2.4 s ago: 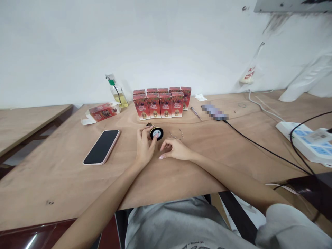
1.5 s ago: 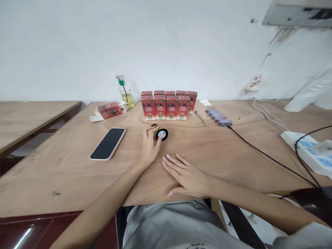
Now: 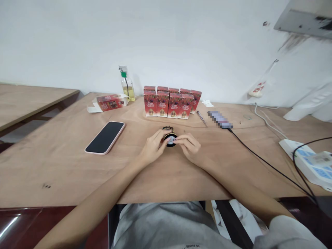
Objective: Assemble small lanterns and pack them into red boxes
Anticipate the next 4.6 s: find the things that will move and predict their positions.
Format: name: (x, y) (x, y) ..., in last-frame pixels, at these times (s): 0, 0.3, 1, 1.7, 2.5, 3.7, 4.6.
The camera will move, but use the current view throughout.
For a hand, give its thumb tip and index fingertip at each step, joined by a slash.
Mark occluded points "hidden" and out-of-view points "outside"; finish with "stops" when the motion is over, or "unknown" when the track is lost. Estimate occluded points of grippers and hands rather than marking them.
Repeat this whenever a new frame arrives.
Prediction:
left hand: (169, 139)/(173, 133) (170, 140)/(173, 134) (170, 141)/(174, 135) (170, 142)/(175, 137) (171, 143)/(174, 137) (171, 146)/(177, 139) (177, 149)/(172, 126)
right hand: (180, 142)/(172, 143) (178, 145)/(172, 146) (176, 151)/(169, 151) (174, 147)/(173, 146) (170, 148)/(175, 137) (172, 146)/(176, 141) (176, 144)/(173, 140)

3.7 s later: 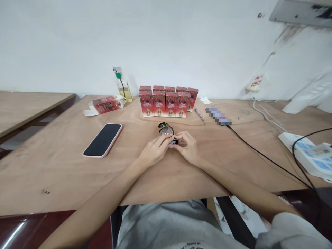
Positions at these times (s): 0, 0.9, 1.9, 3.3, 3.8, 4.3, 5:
small brass and black lantern: (168, 133) (169, 130) (157, 127) (157, 129) (157, 130) (158, 129) (157, 127)
left hand: (169, 145)/(175, 138) (175, 149)/(168, 125) (160, 130)/(154, 123) (148, 123)/(154, 125) (150, 124)/(153, 125) (150, 124)/(154, 125) (148, 125)/(151, 125)
right hand: (170, 145)/(174, 141) (174, 143)/(170, 139) (174, 138)/(181, 126) (174, 142)/(172, 139) (172, 143)/(172, 140) (170, 144)/(173, 142) (177, 142)/(174, 143)

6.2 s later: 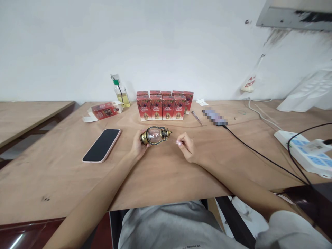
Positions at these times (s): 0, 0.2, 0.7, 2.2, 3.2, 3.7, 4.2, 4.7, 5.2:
small brass and black lantern: (155, 136) (155, 136) (158, 140) (161, 144) (160, 143) stops
left hand: (146, 131)/(150, 132) (145, 130)/(150, 132) (149, 132)/(154, 136) stops
right hand: (178, 142)/(178, 144) (179, 141)/(179, 144) (179, 136)/(179, 139) (173, 142)/(179, 134) (175, 139)/(177, 134) (176, 138)/(178, 134) (176, 138)/(179, 134) stops

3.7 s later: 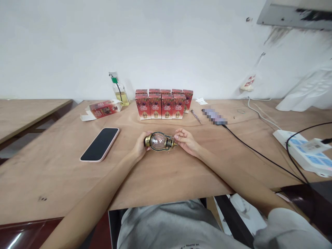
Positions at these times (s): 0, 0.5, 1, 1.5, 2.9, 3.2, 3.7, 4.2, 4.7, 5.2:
small brass and black lantern: (159, 142) (160, 141) (160, 141) (160, 141) (162, 140) (165, 141) (170, 142) stops
left hand: (151, 133)/(154, 136) (151, 133)/(154, 136) (152, 133)/(155, 136) (151, 133)/(154, 136) (154, 134)/(155, 137) (158, 136)/(158, 137) (164, 141)/(165, 140) (168, 145)/(170, 141) stops
right hand: (175, 137)/(177, 133) (176, 137)/(179, 133) (176, 136)/(179, 133) (176, 136)/(180, 133) (176, 133)/(181, 133) (178, 132)/(182, 133) (179, 131)/(184, 132) (178, 132)/(183, 132) (178, 135)/(182, 132) (177, 131)/(182, 132)

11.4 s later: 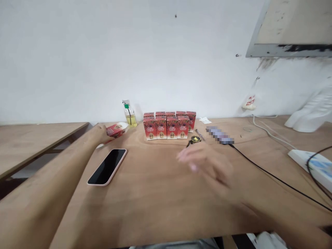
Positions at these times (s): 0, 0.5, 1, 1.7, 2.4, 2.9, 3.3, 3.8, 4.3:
red box with open white flaps: (115, 130) (132, 136) (157, 146) (164, 154) (157, 163) stops

